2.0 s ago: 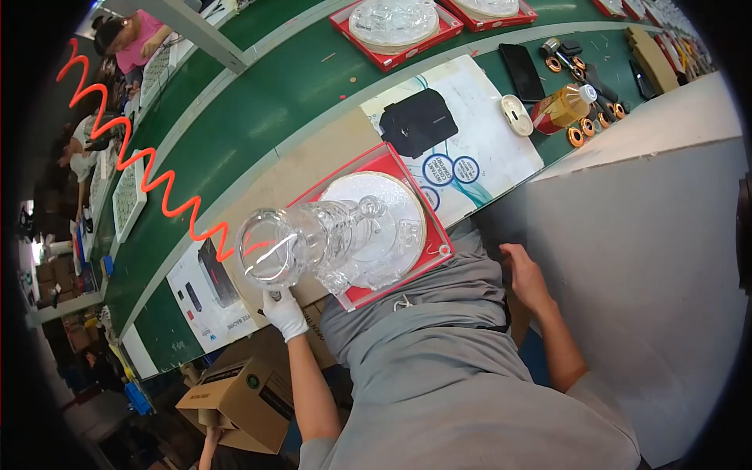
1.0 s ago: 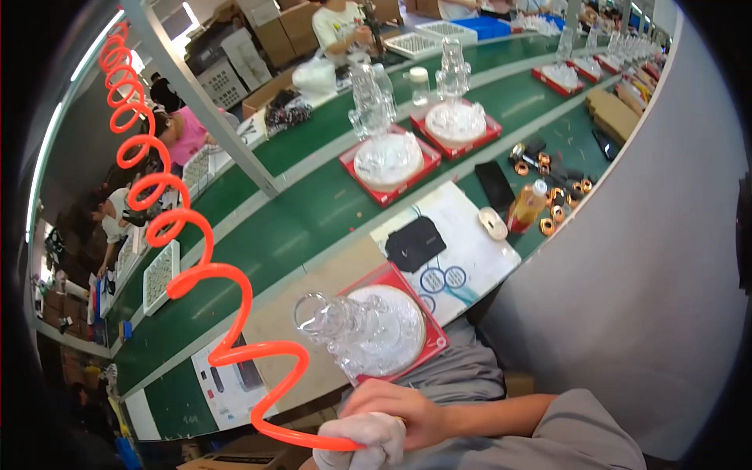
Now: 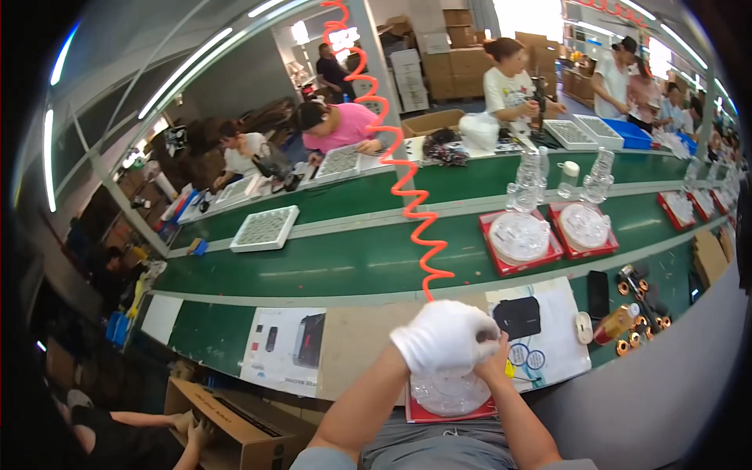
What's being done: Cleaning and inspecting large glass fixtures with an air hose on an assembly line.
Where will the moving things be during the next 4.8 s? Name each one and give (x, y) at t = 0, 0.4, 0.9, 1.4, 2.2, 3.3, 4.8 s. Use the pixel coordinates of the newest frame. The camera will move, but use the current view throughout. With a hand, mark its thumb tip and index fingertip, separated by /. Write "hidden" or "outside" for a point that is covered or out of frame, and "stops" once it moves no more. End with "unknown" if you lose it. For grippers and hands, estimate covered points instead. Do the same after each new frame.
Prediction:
yellow air blow gun on orange coiled hose: (508, 367) (513, 375) (515, 374) (516, 375) (515, 407) (530, 337) (503, 380)
clear glass fixture on red square base: (450, 385) (461, 378) (460, 372) (449, 379) (452, 368) (457, 364) (251, 331)
left hand: (489, 347)/(488, 336) (488, 347)/(487, 319) (488, 341)/(459, 306) (498, 339)/(485, 335) (406, 400)/(395, 396) (417, 403)/(404, 392) (351, 385)/(348, 381)
right hand: (472, 356)/(474, 337) (480, 367)/(478, 349) (476, 366)/(477, 349) (474, 357)/(487, 333) (522, 379)/(513, 379) (548, 302)/(537, 306) (521, 350)/(505, 354)

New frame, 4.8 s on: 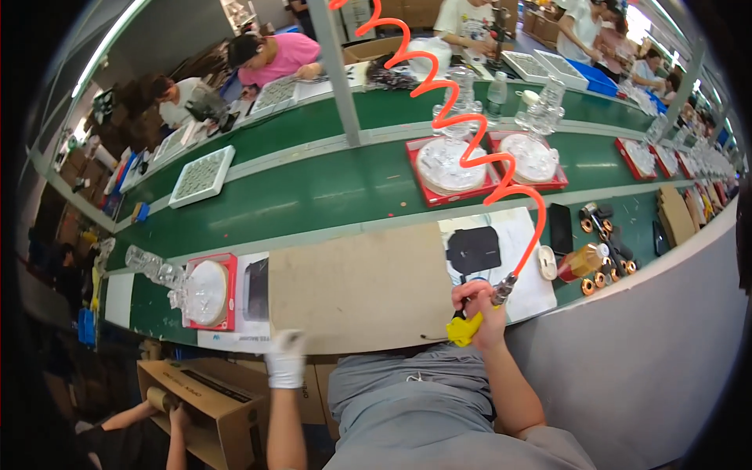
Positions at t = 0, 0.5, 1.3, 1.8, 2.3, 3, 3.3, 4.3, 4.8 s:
yellow air blow gun on orange coiled hose: (468, 325) (402, 328) (313, 293) (316, 294) (310, 304) (314, 299) (307, 300) stops
clear glass fixture on red square base: (451, 161) (451, 161) (451, 161) (451, 161) (451, 161) (424, 174) (397, 297) (406, 310) (408, 310)
left hand: (307, 337)/(303, 332) (395, 341)/(383, 325) (323, 305)/(305, 306) (323, 303)/(308, 308) (319, 313)/(303, 321) (324, 308)/(305, 313) (320, 309)/(302, 313) stops
right hand: (485, 292)/(467, 296) (429, 299)/(420, 285) (426, 309)/(422, 303) unknown

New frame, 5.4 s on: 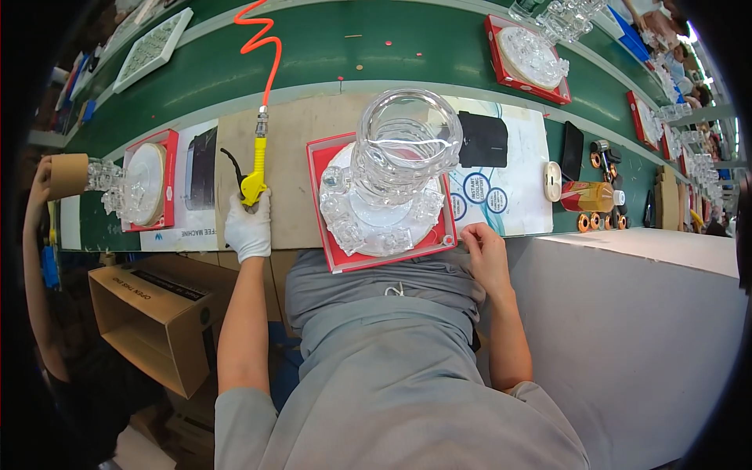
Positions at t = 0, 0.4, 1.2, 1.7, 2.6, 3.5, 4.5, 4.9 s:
yellow air blow gun on orange coiled hose: (254, 182) (254, 183) (253, 182) (253, 183) (249, 182) (251, 180) (267, 171) (269, 170)
right hand: (465, 233)/(465, 235) (455, 241)/(458, 238) (477, 256)/(480, 256) (502, 273)/(505, 277) (459, 246)/(460, 242) (514, 193)/(507, 201) (465, 179)/(465, 180) (467, 173)/(469, 176)

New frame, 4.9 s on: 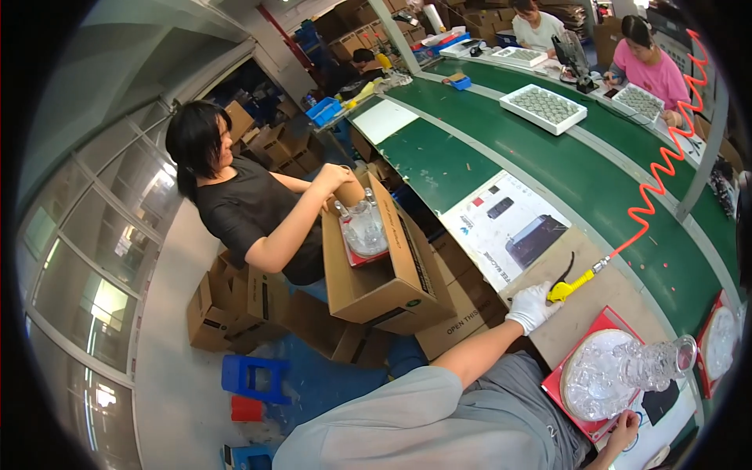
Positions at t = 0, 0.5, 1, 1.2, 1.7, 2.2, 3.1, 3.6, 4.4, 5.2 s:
yellow air blow gun on orange coiled hose: (565, 288) (566, 287) (534, 354) (532, 355) (536, 356) (535, 352) (517, 344) (546, 388) (644, 402) (626, 404)
clear glass fixture on red square base: (605, 372) (605, 372) (605, 372) (605, 372) (605, 372) (605, 372) (600, 366) (643, 386) (623, 392) (611, 376)
left hand: (561, 302)/(547, 289) (562, 299)/(550, 287) (528, 367)/(522, 348) (524, 369)/(516, 353) (524, 367)/(521, 350) (525, 364)/(520, 348) (509, 356)/(509, 345) (535, 410)/(542, 382) (674, 384)/(669, 365) (675, 355)/(684, 296)
right hand: (628, 411)/(625, 414) (636, 423)/(628, 429) outside outside (568, 460)/(569, 460) (579, 467)/(578, 468) (599, 428)/(604, 425) (562, 459)/(621, 415) (643, 391)/(651, 389) (624, 367)/(641, 355)

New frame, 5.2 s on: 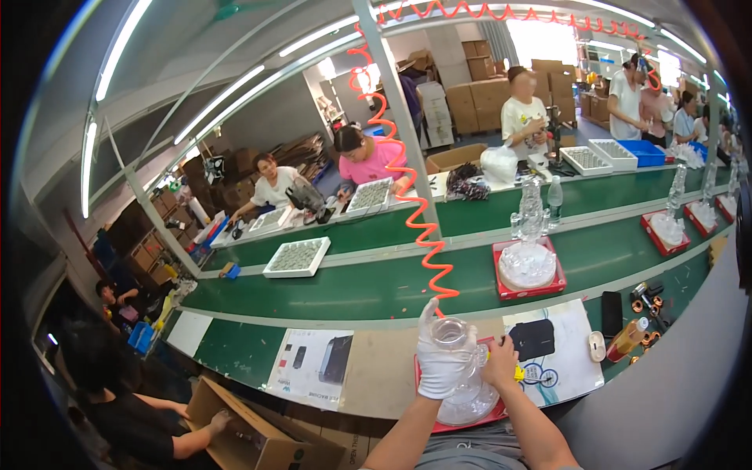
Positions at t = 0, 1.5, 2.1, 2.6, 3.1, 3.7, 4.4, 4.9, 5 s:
yellow air blow gun on orange coiled hose: (518, 372) (519, 374) (524, 409) (475, 425) (527, 402) (484, 335) (546, 376) (527, 393) (520, 398)
clear glass fixture on red square base: (462, 382) (455, 391) (453, 378) (454, 378) (454, 375) (445, 374) (410, 375) (296, 344) (270, 341)
left hand: (474, 330)/(437, 302) (484, 359)/(482, 354) (403, 416)/(404, 415) (418, 422)/(407, 412) (414, 426)/(405, 407) (414, 433)/(406, 414) (424, 426)/(415, 420) (296, 396)/(292, 395) (314, 411)/(311, 410)
right hand: (485, 363)/(489, 345) (480, 359)/(491, 342) (529, 387)/(523, 380) (477, 409)/(473, 407) (536, 381)/(533, 383) (493, 304)/(489, 311) (576, 340)/(564, 345) (557, 355)/(543, 363) (548, 360)/(536, 368)

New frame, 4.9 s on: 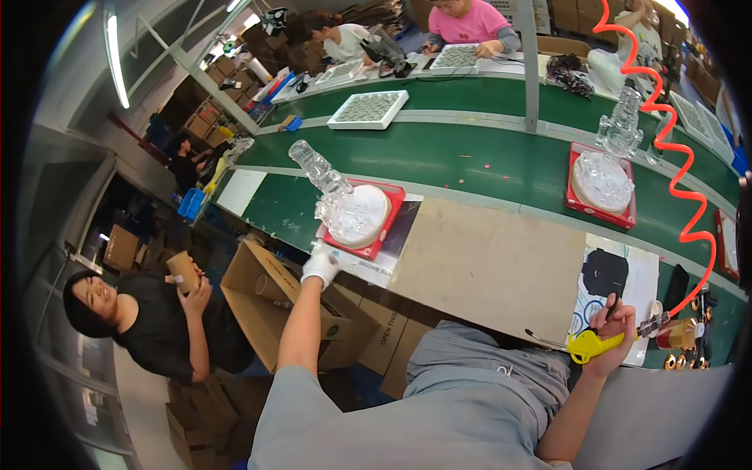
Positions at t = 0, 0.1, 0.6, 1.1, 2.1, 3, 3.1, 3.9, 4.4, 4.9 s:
yellow air blow gun on orange coiled hose: (590, 344) (581, 345) (522, 344) (520, 339) (530, 338) (533, 342) (535, 341) (551, 343) stops
clear glass fixture on red square base: (353, 213) (318, 209) stops
left hand: (341, 267)/(337, 266) (356, 287)/(354, 284) (487, 320)/(485, 317) (516, 333)/(521, 335) (509, 330)/(517, 334) (510, 335)/(514, 340) (510, 336)/(515, 341) (513, 355)/(515, 351) stops
right hand: (633, 315)/(618, 317) (623, 315)/(608, 318) (547, 316)/(537, 313) (521, 312)/(516, 308) (532, 317)/(536, 302) (544, 315)/(546, 311) (548, 314)/(549, 311) (568, 313)/(567, 312) stops

